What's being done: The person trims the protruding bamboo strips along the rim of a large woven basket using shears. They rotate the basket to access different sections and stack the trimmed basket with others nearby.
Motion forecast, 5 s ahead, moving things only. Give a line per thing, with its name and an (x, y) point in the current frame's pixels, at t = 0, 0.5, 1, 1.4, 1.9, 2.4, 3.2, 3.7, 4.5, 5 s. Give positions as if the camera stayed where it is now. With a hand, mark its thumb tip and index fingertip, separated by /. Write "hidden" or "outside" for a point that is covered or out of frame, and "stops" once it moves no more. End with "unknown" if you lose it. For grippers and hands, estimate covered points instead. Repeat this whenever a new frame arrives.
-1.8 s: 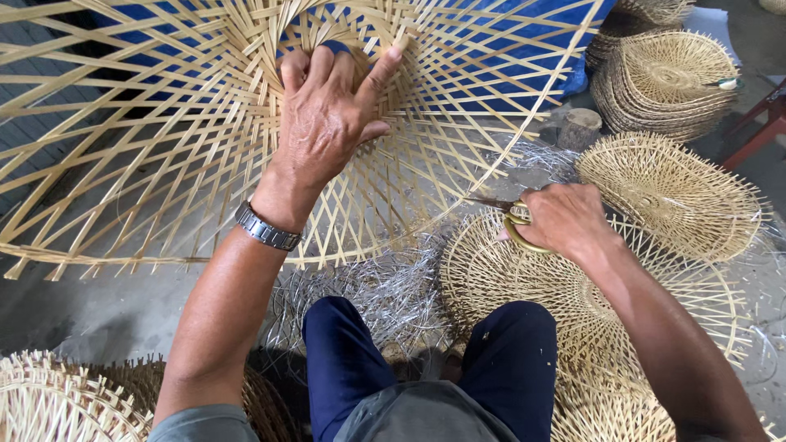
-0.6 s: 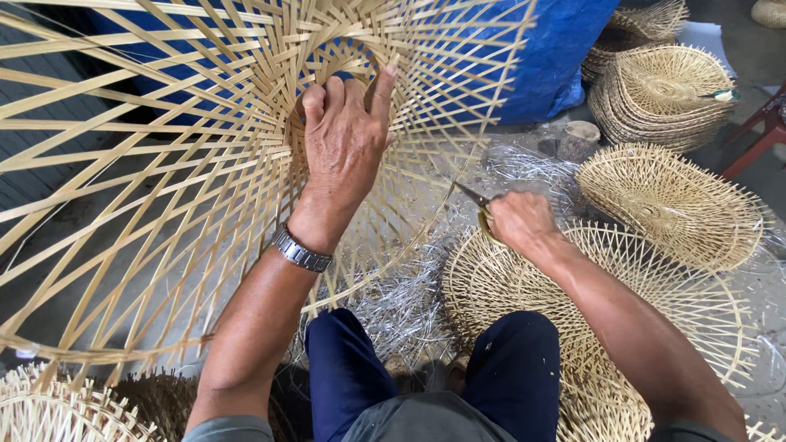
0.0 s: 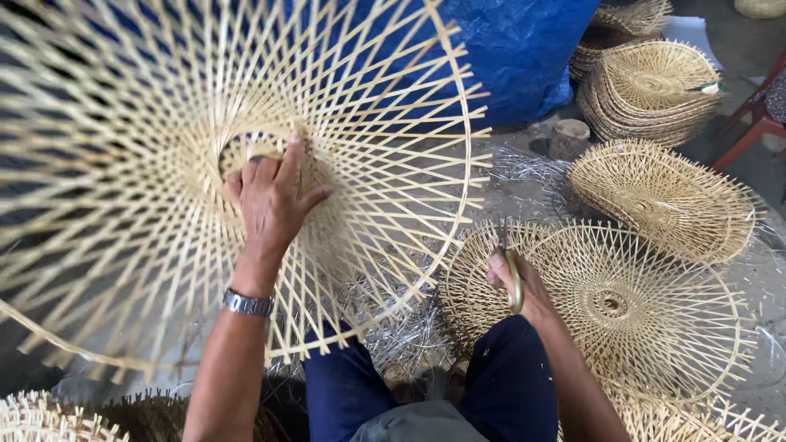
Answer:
large round woven bamboo basket: (254, 160) (261, 190) (265, 193) (266, 197) (268, 224) (270, 255) (270, 266) stops
brass-handled shears: (507, 260) (491, 249) (493, 240) (492, 242) (490, 266) (487, 287) (499, 300) (493, 285) stops
left hand: (333, 195)/(299, 138) (338, 211)/(295, 164) (340, 217)/(298, 170) (341, 218)/(299, 173) (335, 250)/(300, 207) (337, 278)/(304, 236) (348, 288)/(302, 247) (348, 289)/(303, 248) stops
right hand: (496, 258)/(491, 273) (482, 249)/(483, 263) (480, 242)/(482, 257) (479, 243)/(484, 260) (481, 268)/(481, 277) (474, 286)/(484, 296) (488, 303)/(489, 314) (483, 287)/(485, 296) stops

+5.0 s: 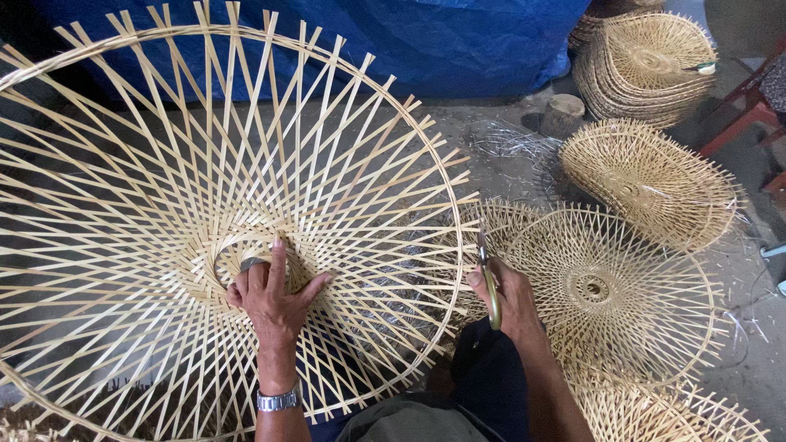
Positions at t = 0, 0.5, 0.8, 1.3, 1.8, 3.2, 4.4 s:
large round woven bamboo basket: (248, 260) (249, 259) (249, 258) (245, 232) stops
left hand: (334, 281)/(284, 240) (334, 281)/(284, 241) (331, 276)/(269, 236) (330, 246)/(260, 208) (334, 253)/(267, 211) (330, 260)/(272, 215) (323, 265)/(274, 216)
right hand: (477, 275)/(479, 279) (476, 272)/(482, 279) (475, 276)/(487, 294) (486, 273)/(487, 279) (477, 263)/(483, 275) (472, 265)/(480, 281) (477, 267)/(477, 280)

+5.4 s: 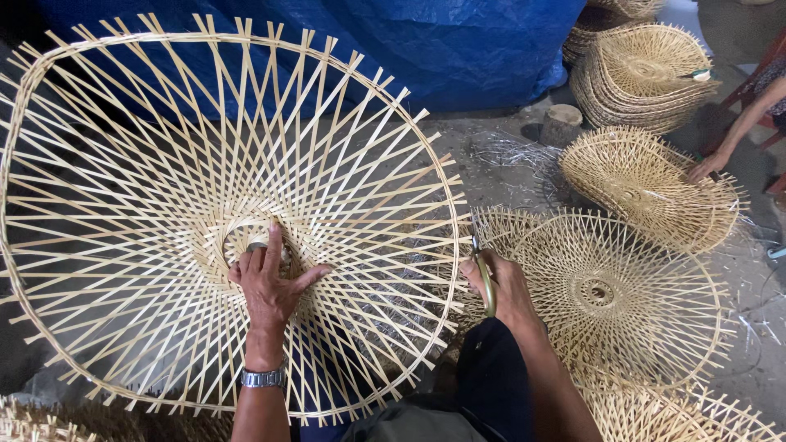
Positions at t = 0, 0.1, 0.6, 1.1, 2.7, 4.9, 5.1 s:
large round woven bamboo basket: (254, 247) (254, 247) (253, 247) (256, 252) outside outside outside
brass-handled shears: (479, 260) (479, 261) (480, 262) (481, 289) hidden hidden hidden
left hand: (329, 274)/(279, 228) (329, 273)/(279, 228) (327, 273)/(278, 228) (325, 270)/(276, 228) (56, 341)/outside outside outside
right hand: (472, 264)/(473, 277) (470, 265)/(475, 278) (468, 268)/(473, 284) (478, 287)/(469, 310) unknown

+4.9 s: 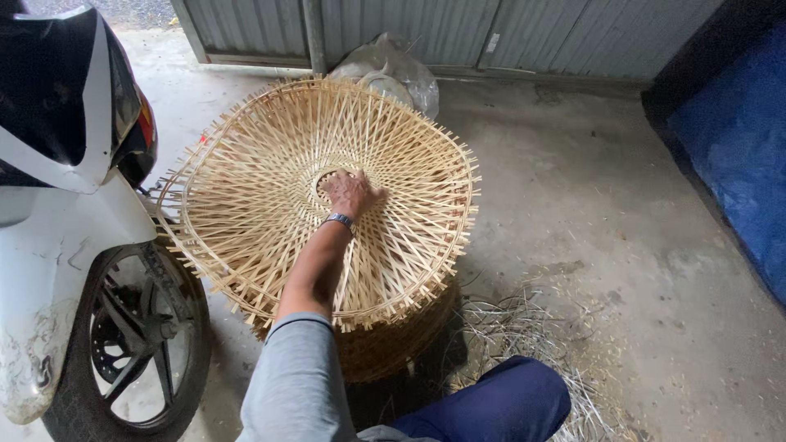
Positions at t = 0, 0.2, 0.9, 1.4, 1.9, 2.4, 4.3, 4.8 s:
large round woven bamboo basket: (334, 188) (354, 193) stops
left hand: (391, 192)/(363, 182) (404, 210)/(380, 177) (410, 212)/(385, 185) (399, 216)/(379, 194) (529, 343)/(539, 305) (553, 441)/(573, 419) outside outside/(562, 424)

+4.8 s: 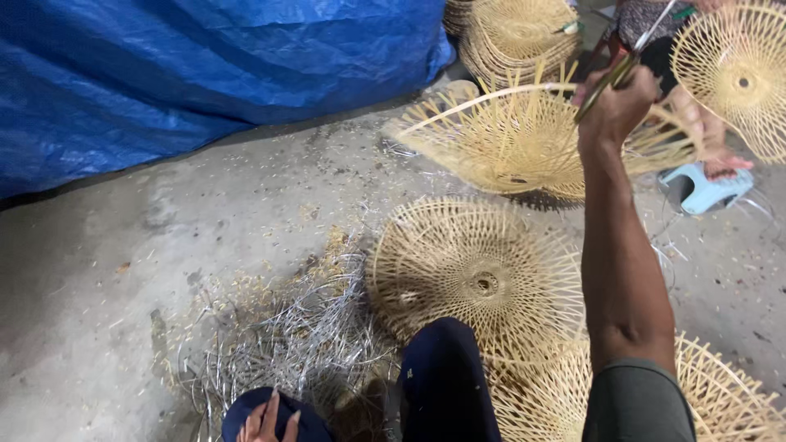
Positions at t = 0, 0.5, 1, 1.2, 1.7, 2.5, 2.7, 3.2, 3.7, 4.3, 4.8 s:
brass-handled shears: (624, 64) (457, 69) (321, 112) (274, 164) (390, 190) (417, 291) (411, 305) (407, 358) (403, 325) (375, 295) (365, 291)
large round woven bamboo basket: (540, 141) (416, 212) (321, 259) (316, 276) (296, 247) (124, 307) (120, 351) (120, 372) stops
left hand: (299, 410)/(278, 389) (187, 410)/(187, 381) (263, 302)/(285, 284) (279, 278)/(297, 274) (289, 232)/(282, 247) (190, 314)/(113, 316) (184, 337)/(108, 356) (166, 346)/(59, 388) (168, 342)/(121, 385) (167, 343)/(129, 386) (166, 345)/(129, 390)
right hand: (606, 68)/(607, 74) (441, 96)/(443, 91) (327, 152)/(321, 141) (286, 207)/(276, 193) (360, 220)/(360, 221) (393, 307)/(397, 300) (394, 316)/(394, 314) (393, 364)/(395, 354) (388, 338)/(394, 331) (358, 301)/(364, 293) (344, 297)/(349, 286)

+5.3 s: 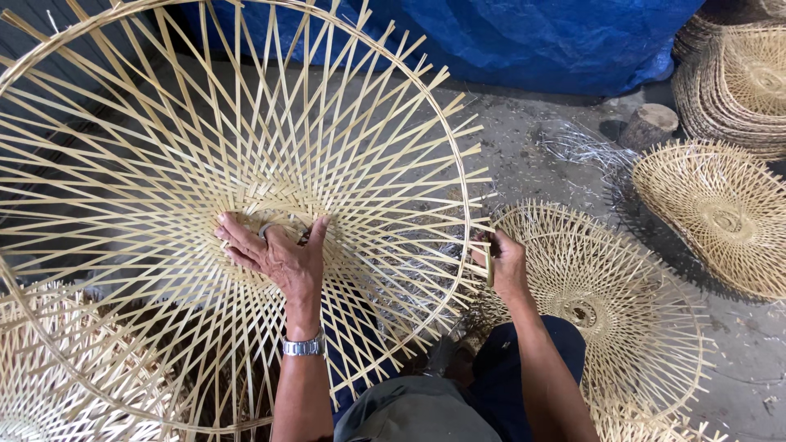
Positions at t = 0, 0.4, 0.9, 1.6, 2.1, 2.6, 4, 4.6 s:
brass-handled shears: (489, 252) (487, 253) (494, 263) (524, 253) (509, 240) (507, 239) (515, 247) (505, 239)
right hand: (472, 246)/(478, 243) (471, 246)/(476, 246) (484, 252)/(483, 251) (511, 257)/(508, 262) (495, 245)/(506, 258) (493, 240)/(500, 254) (503, 252)/(505, 261) (493, 241)/(498, 253)

